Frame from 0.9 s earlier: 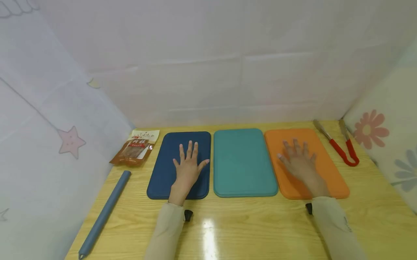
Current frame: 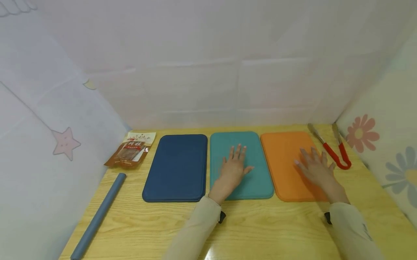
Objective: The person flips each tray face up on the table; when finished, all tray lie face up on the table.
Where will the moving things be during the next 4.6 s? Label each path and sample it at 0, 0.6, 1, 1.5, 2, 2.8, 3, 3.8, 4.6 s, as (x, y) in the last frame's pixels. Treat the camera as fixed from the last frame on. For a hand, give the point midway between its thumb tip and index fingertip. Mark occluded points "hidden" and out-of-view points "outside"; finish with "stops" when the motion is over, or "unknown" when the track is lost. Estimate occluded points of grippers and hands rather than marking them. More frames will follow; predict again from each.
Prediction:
orange tray: (300, 165) (300, 165) (300, 165) (299, 165) (299, 164) (303, 164) (305, 162) (307, 154) (295, 148)
left hand: (244, 157) (278, 165) (281, 167) (282, 166) (278, 167) (279, 168) (279, 168) (295, 187) (288, 181)
right hand: (292, 154) (301, 158) (304, 160) (305, 161) (308, 156) (322, 154) (328, 153) (324, 134) (298, 125)

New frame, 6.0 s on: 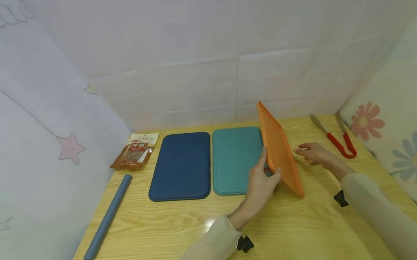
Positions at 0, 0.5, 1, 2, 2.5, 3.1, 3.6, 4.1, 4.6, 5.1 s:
orange tray: hidden (285, 154) (301, 163) (321, 166) (319, 162) (327, 163) stops
left hand: (268, 156) (265, 156) (262, 147) (275, 163) (276, 167) (260, 155) (220, 156) stops
right hand: (291, 147) (294, 160) (309, 163) (335, 161) (336, 159) (320, 149) (265, 147) (255, 149) (257, 147) (263, 144)

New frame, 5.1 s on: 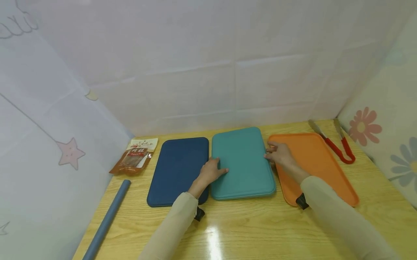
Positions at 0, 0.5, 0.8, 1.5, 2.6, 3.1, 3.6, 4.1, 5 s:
teal tray: (241, 164) (243, 163) (244, 161) (248, 159) (243, 153) (240, 151) (237, 149) (234, 154) (231, 159)
left hand: (218, 163) (221, 167) (226, 182) (231, 191) (233, 189) (234, 180) (234, 172) (228, 169) (210, 166)
right hand: (260, 149) (262, 145) (261, 140) (259, 135) (244, 124) (237, 123) (233, 123) (241, 144) (243, 167)

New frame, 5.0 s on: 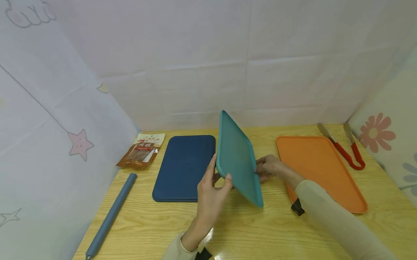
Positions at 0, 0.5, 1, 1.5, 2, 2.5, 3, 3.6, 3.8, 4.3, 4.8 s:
teal tray: (238, 159) (242, 160) (246, 170) (249, 171) stops
left hand: (218, 164) (213, 158) (212, 150) (213, 155) (214, 157) (215, 160) (214, 165) (214, 168) (214, 168) (213, 168) (173, 159)
right hand: (249, 167) (254, 168) (259, 170) (267, 166) (273, 162) (273, 159) (270, 159) (272, 166) (274, 164) (271, 160) (232, 154)

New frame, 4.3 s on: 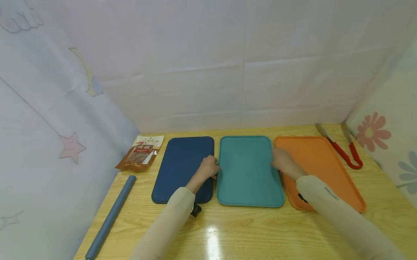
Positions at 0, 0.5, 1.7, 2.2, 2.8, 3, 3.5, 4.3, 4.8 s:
left hand: (212, 168) (172, 160) (165, 165) stops
right hand: (269, 160) (231, 154) (193, 163) (195, 161) (200, 153) (202, 153) (205, 153) (205, 152) (203, 149)

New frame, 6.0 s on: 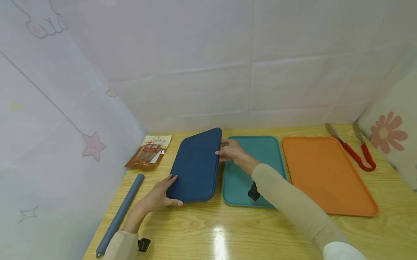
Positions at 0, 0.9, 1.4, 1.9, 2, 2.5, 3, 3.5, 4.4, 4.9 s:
left hand: (174, 189) (175, 191) (177, 193) (179, 195) stops
right hand: (212, 147) (210, 141) (206, 136) (203, 132) (203, 132) (201, 130) (198, 128) (195, 127) (191, 125) (189, 126)

